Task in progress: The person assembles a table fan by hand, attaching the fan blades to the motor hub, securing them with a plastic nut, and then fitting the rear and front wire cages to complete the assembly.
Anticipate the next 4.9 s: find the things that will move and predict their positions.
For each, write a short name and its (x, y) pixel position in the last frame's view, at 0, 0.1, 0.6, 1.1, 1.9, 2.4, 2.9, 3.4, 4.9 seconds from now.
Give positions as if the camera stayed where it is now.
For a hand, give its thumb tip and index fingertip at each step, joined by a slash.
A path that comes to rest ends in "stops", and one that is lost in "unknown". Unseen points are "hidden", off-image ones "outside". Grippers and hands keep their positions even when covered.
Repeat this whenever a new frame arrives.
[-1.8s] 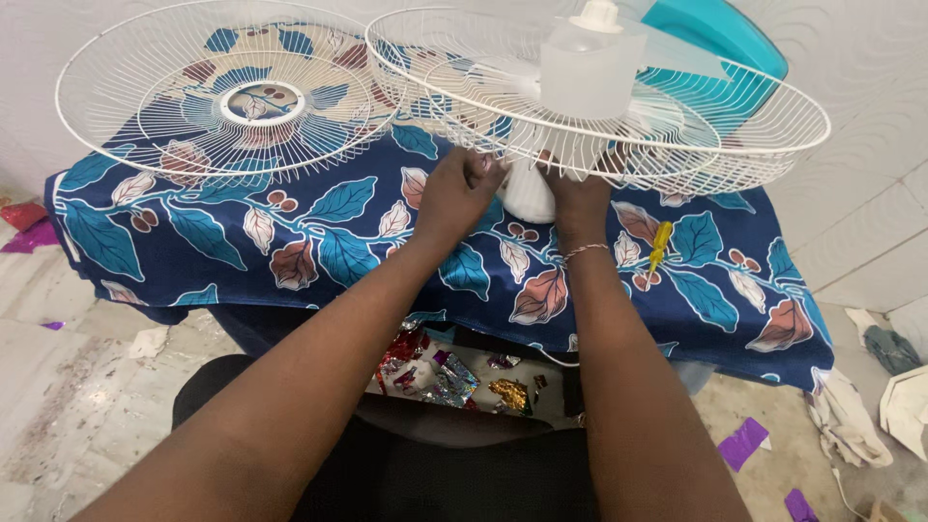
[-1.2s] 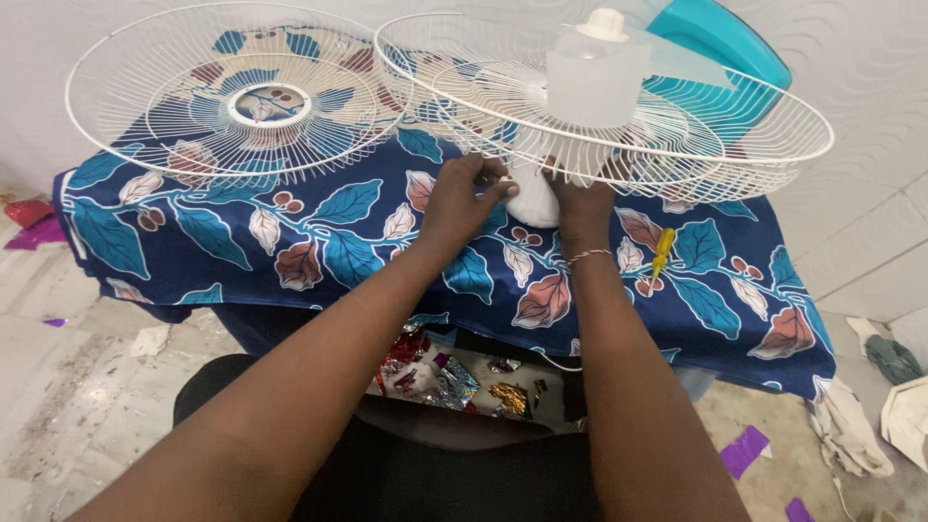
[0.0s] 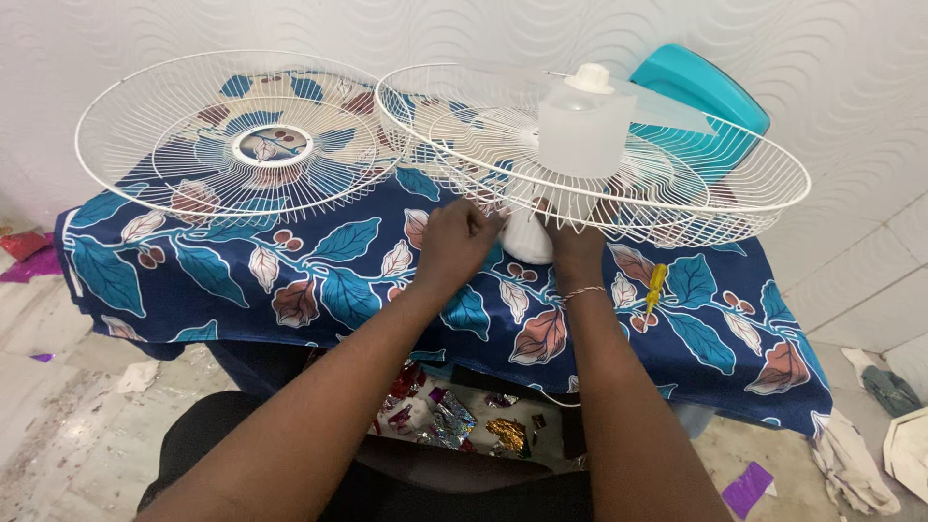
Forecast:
left hand: (506, 222)/(483, 227) (506, 225)/(487, 232) (512, 227)/(483, 217) (516, 227)/(492, 213) (508, 225)/(489, 224) (512, 224)/(491, 224) (515, 221)/(491, 222) (518, 219)/(496, 215) (518, 223)/(494, 207)

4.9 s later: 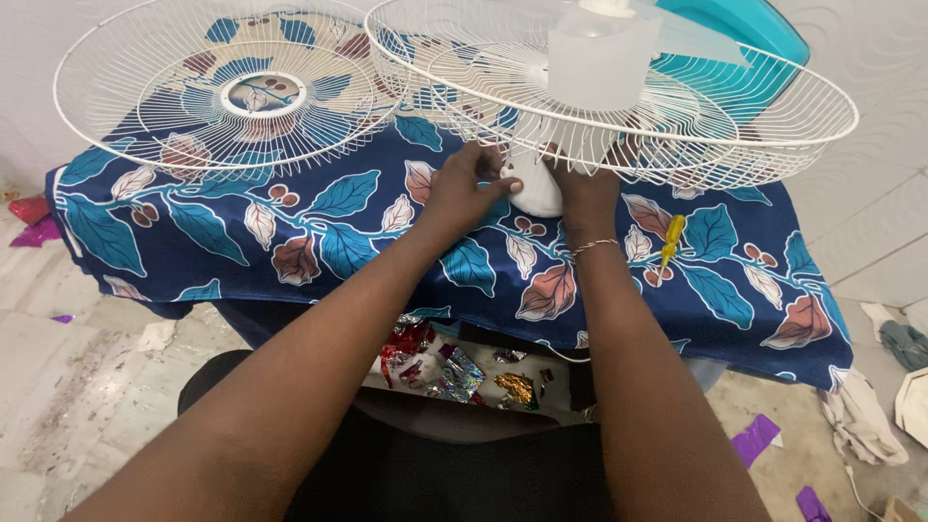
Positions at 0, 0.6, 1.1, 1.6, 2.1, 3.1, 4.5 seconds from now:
white fan head with rear cage and blades: (597, 101) (596, 103) (596, 101) (595, 100) (596, 102) (594, 105) (587, 122)
left hand: (521, 181)/(494, 165) (520, 177)/(486, 176) (514, 183)/(494, 171) (514, 169)/(490, 179) (513, 171)/(486, 173) (513, 171)/(491, 174) (512, 203)/(479, 202)
right hand: (545, 155)/(562, 137) (546, 155)/(569, 133) (546, 154)/(570, 132) (546, 152)/(569, 131) (548, 152)/(565, 131) (547, 156)/(557, 140) (558, 188)/(564, 158)

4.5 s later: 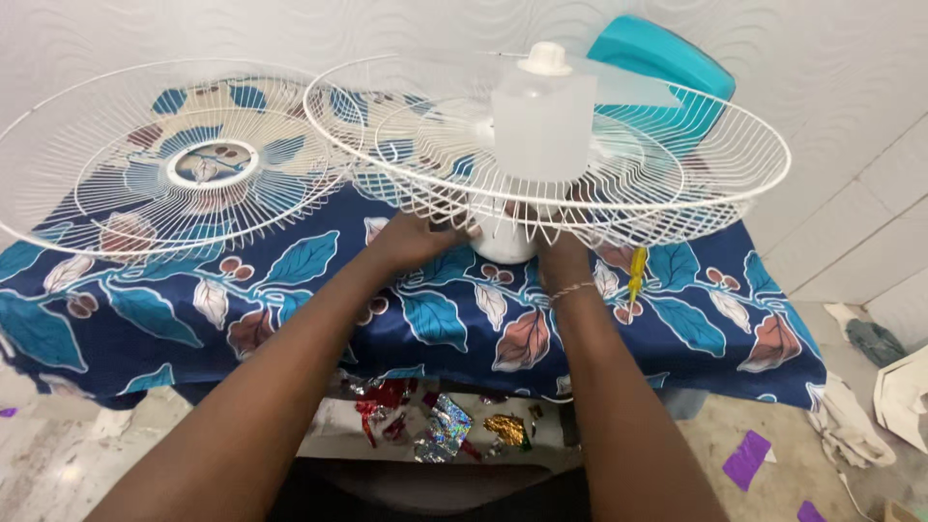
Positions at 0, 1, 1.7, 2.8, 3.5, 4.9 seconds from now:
white wire front fan cage: (196, 160) (196, 160) (196, 160) (196, 160) (181, 164) outside
white fan head with rear cage and blades: (544, 160) (535, 139) (508, 131) (502, 161) stops
left hand: (478, 242)/(447, 240) (461, 207)/(452, 200) (439, 200)/(432, 194) (277, 245)/(282, 227) (208, 266)/(204, 255) outside
right hand: (524, 221)/(527, 192) (541, 189)/(547, 171) (512, 218)/(484, 185) (284, 264)/(283, 217) (270, 246)/(279, 232) outside

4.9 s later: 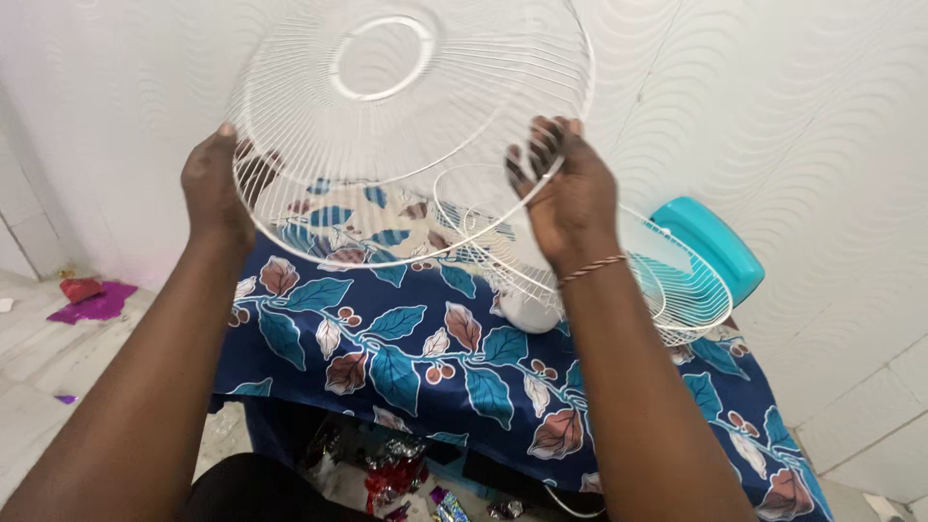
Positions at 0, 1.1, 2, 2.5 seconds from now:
white wire front fan cage: (406, 116) (569, 222) (565, 224) (563, 227)
left hand: (227, 131)/(248, 131) (489, 131)/(457, 157) (459, 120)/(443, 144) (460, 127)/(446, 150)
right hand: (574, 123)/(553, 121) (733, 239)/(738, 253) (735, 248)/(734, 252) (745, 244)/(729, 267)

